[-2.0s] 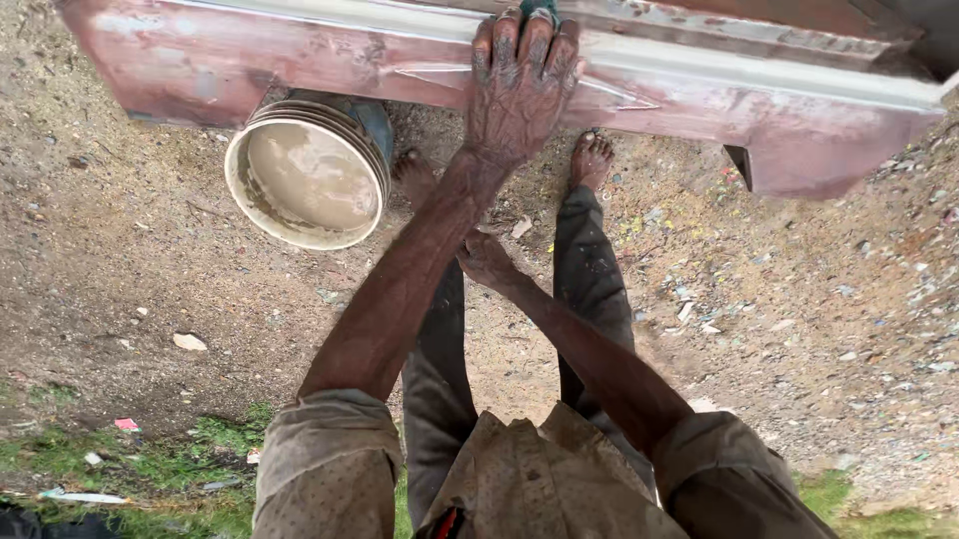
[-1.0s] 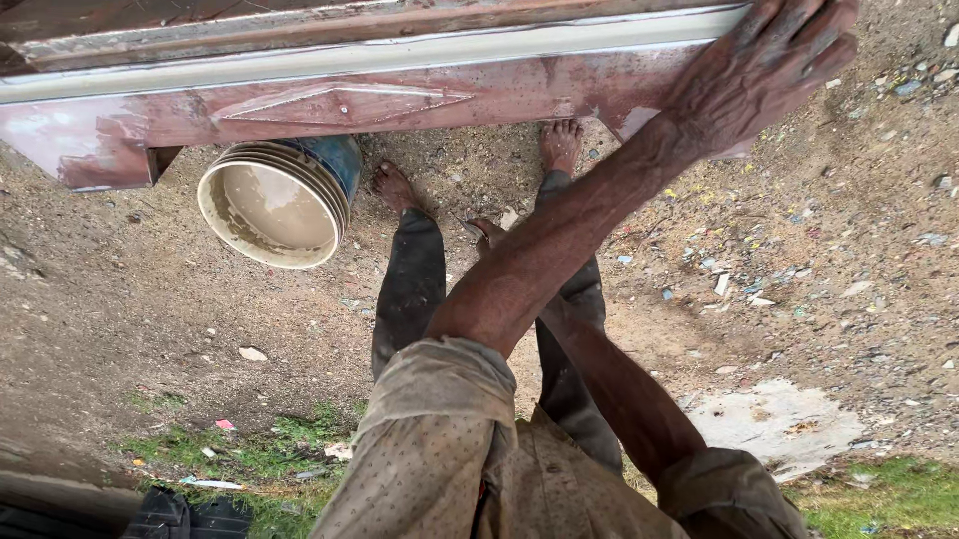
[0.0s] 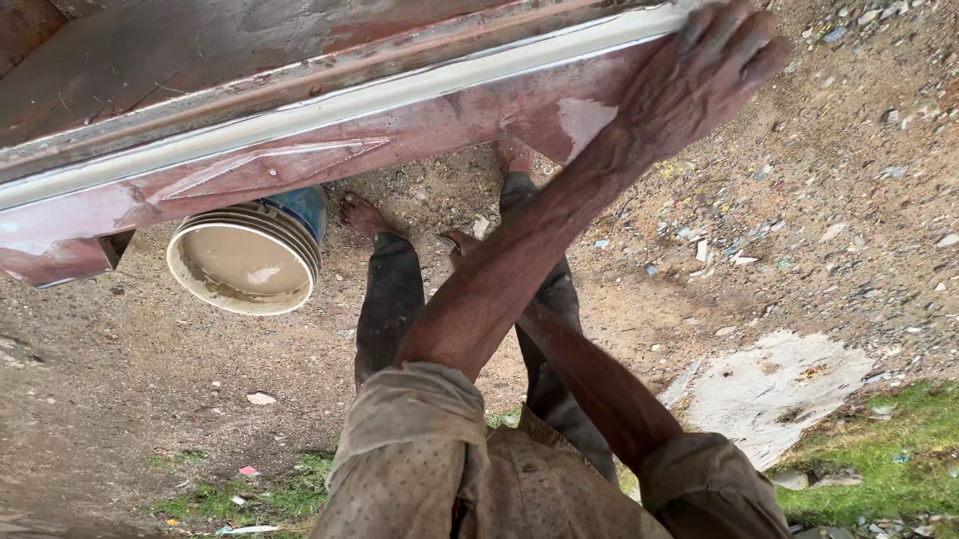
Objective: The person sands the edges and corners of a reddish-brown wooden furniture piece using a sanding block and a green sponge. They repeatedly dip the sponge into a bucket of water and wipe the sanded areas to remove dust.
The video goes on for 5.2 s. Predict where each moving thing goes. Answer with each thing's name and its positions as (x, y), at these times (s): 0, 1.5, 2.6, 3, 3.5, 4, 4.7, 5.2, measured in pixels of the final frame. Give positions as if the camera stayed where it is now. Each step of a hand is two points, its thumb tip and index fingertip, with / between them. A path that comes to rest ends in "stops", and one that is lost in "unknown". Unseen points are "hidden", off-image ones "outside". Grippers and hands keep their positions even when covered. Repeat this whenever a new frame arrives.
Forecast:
green sponge: hidden hidden (321, 316) (395, 304) (388, 306) (390, 302) (406, 289) (423, 291)
flat dark sanding block: (454, 240) (431, 249) (408, 252) (462, 76) (502, 65) (615, 36) (554, 47) (637, 76)
left hand: (793, 66)/(829, 47) (66, 219)/(70, 217) (327, 304)/(319, 293) (401, 300)/(394, 283) (399, 300)/(391, 281) (400, 295)/(392, 276) (416, 286)/(408, 264) (433, 288)/(425, 266)
right hand: (444, 248)/(438, 231) (429, 249)/(419, 234) (411, 270)/(403, 265) (475, 130)/(438, 82) (449, 110)/(433, 54) (553, 85)/(569, 28) (562, 90)/(564, 43) (656, 71)/(659, 21)

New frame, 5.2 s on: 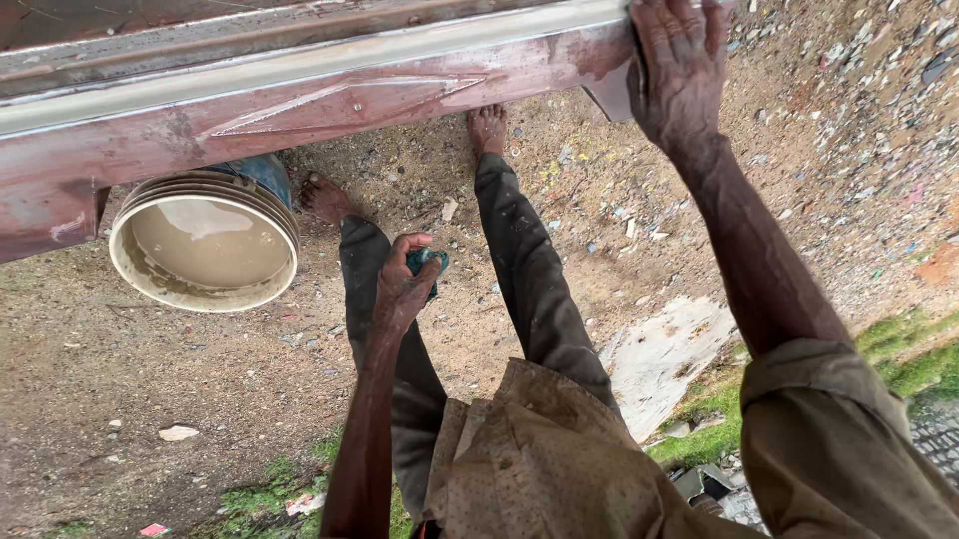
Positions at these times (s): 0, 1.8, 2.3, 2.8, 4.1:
green sponge: (427, 265) hidden (300, 50) hidden (344, 316)
flat dark sanding block: (638, 52) (628, 27) (619, 229) (642, 266) (328, 262)
right hand: (655, 49)/(661, 5) (633, 73)/(630, 38) (626, 235)/(621, 217) (653, 274)/(645, 260) (327, 257)/(325, 241)

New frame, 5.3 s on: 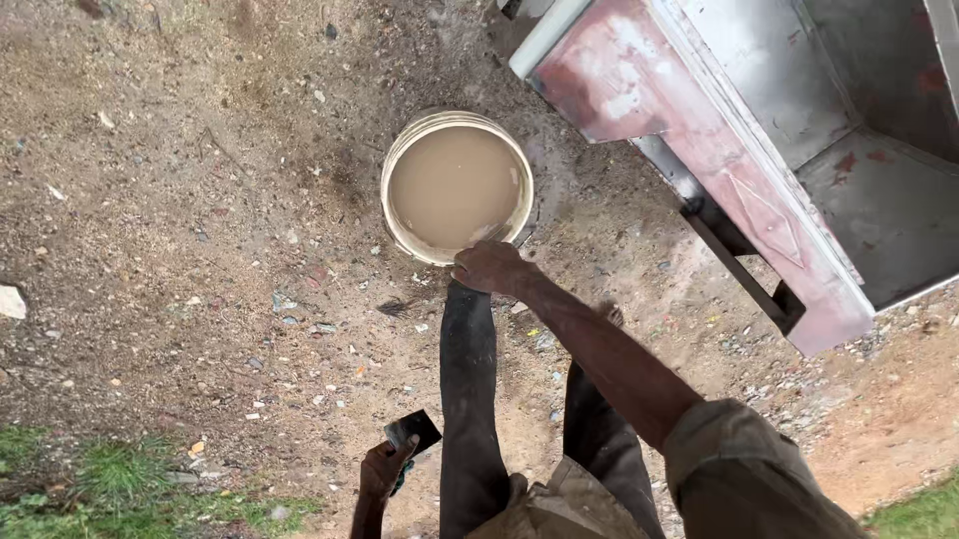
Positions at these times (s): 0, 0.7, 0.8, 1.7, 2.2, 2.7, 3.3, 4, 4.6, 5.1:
green sponge: (400, 476) (360, 448) (352, 433) (571, 451) (677, 458) (685, 437) (710, 385) (722, 356) (730, 269) (814, 385)
flat dark sanding block: (412, 434) (367, 408) (359, 385) (586, 413) (692, 423) (722, 415) (718, 357) (718, 360) (715, 373) (755, 335)
blue bucket with cream rim: (457, 189) (582, 312) (604, 335) (733, 357) (747, 357) stops
left hand: (418, 432)/(408, 455) (377, 409)/(365, 437) (369, 394)/(353, 418) (588, 440)/(563, 437) (692, 450)/(670, 443) (709, 431)/(684, 428) (730, 395)/(711, 372) (729, 362)/(730, 353) (705, 309)/(708, 305) (811, 376)/(824, 366)
right hand: (450, 269)/(466, 263) (551, 327)/(549, 321) (581, 345)/(572, 349) (731, 363)/(717, 370) (738, 352)/(722, 350) (748, 423)/(734, 406) (725, 355)/(722, 342) (721, 371)/(717, 362) (719, 378)/(714, 373) (749, 344)/(761, 326)

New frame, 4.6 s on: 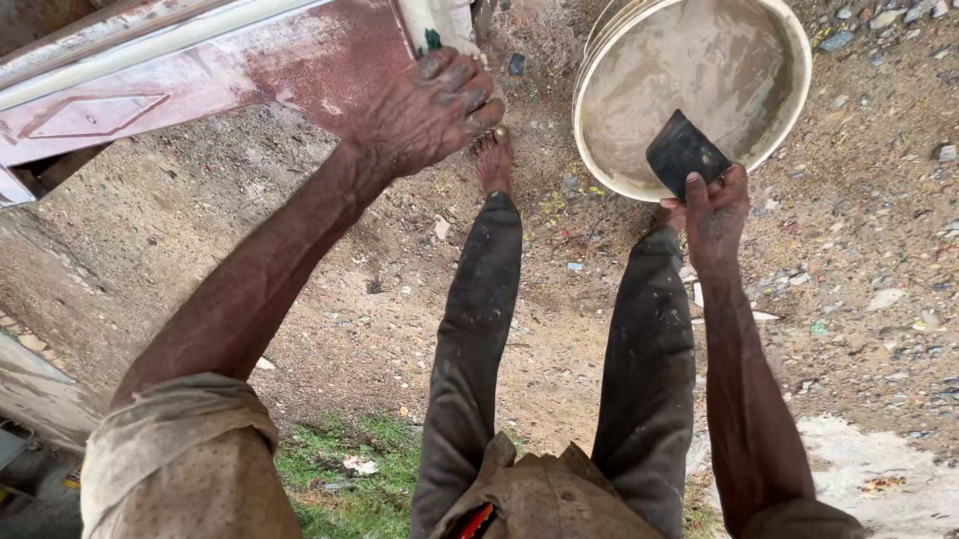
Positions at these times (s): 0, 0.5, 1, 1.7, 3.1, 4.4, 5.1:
green sponge: (432, 45) (382, 198) (359, 75) (353, 81) (348, 92) (349, 79) (347, 77)
flat dark sanding block: (688, 157) (535, 99) (417, 37) (390, 27) (388, 40) (455, 119) (436, 64)
left hand: (471, 120)/(484, 106) (444, 162)/(419, 138) (379, 65)/(364, 42) (377, 80)/(365, 49) (372, 80)/(350, 45) (366, 76)/(345, 40) (365, 74)/(344, 39)
right hand: (690, 165)/(698, 155) (526, 125)/(546, 70) (424, 135)/(440, 59) (410, 144)/(429, 58) (397, 131)/(413, 48) (431, 141)/(444, 48) (438, 135)/(441, 36)

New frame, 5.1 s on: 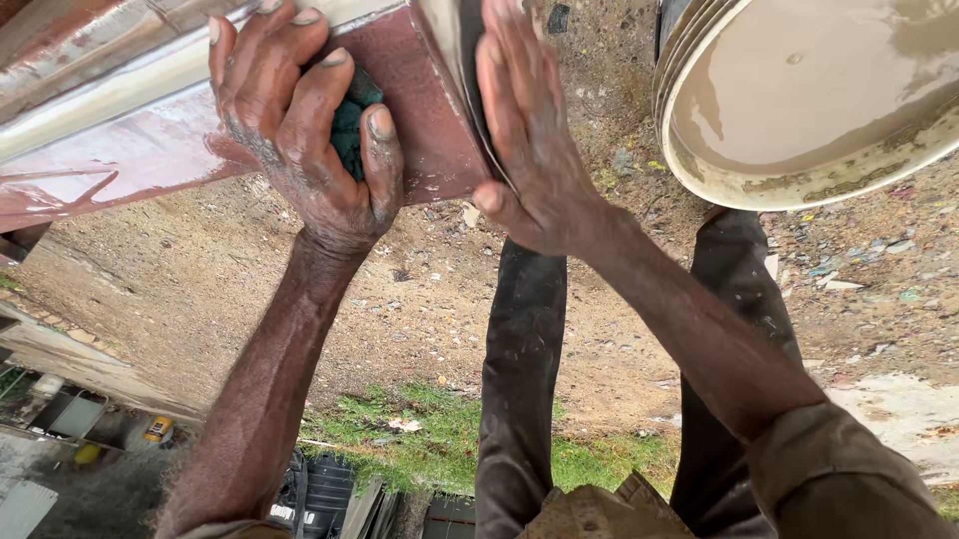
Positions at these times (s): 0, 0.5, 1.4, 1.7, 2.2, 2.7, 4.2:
flat dark sanding block: (477, 82) (505, 122) (449, 76) (439, 64) (482, 149) (435, 65) (413, 111)
right hand: (485, 183)/(480, 38) (492, 167)/(496, 44) (454, 186)/(447, 40) (459, 193)/(458, 58) (453, 200)/(451, 62) (437, 178)/(445, 44) (436, 219)/(438, 115)

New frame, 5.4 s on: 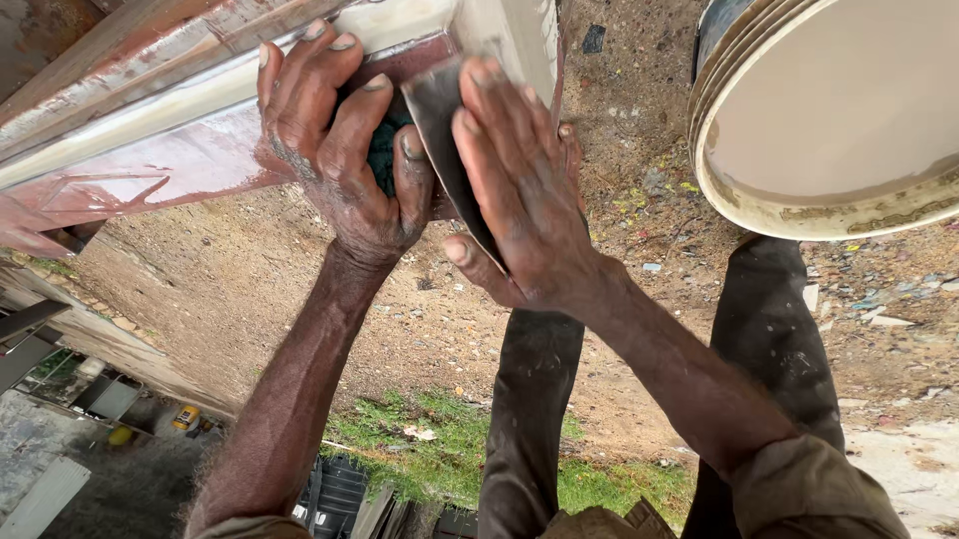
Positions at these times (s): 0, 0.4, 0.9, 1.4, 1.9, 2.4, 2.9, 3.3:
green sponge: (385, 150) (380, 151) (381, 143) (487, 192) (558, 225) (372, 154) (373, 135) (374, 136)
flat dark sanding block: (450, 153) (423, 117) (480, 210) (737, 195) (794, 114) (656, 205) (439, 69) (731, 117)
left hand: (412, 134)/(378, 90) (419, 135)/(378, 88) (423, 122)/(382, 88) (493, 119)/(553, 44) (566, 277)/(604, 261) (394, 111)/(378, 94) (413, 129)/(395, 100) (407, 139)/(386, 111)
right hand: (459, 248)/(471, 139) (456, 242)/(473, 136) (475, 273)/(484, 182) (750, 219)/(753, 172) (771, 116)/(804, 52) (641, 236)/(665, 152) (460, 214)/(484, 108) (769, 173)/(740, 91)

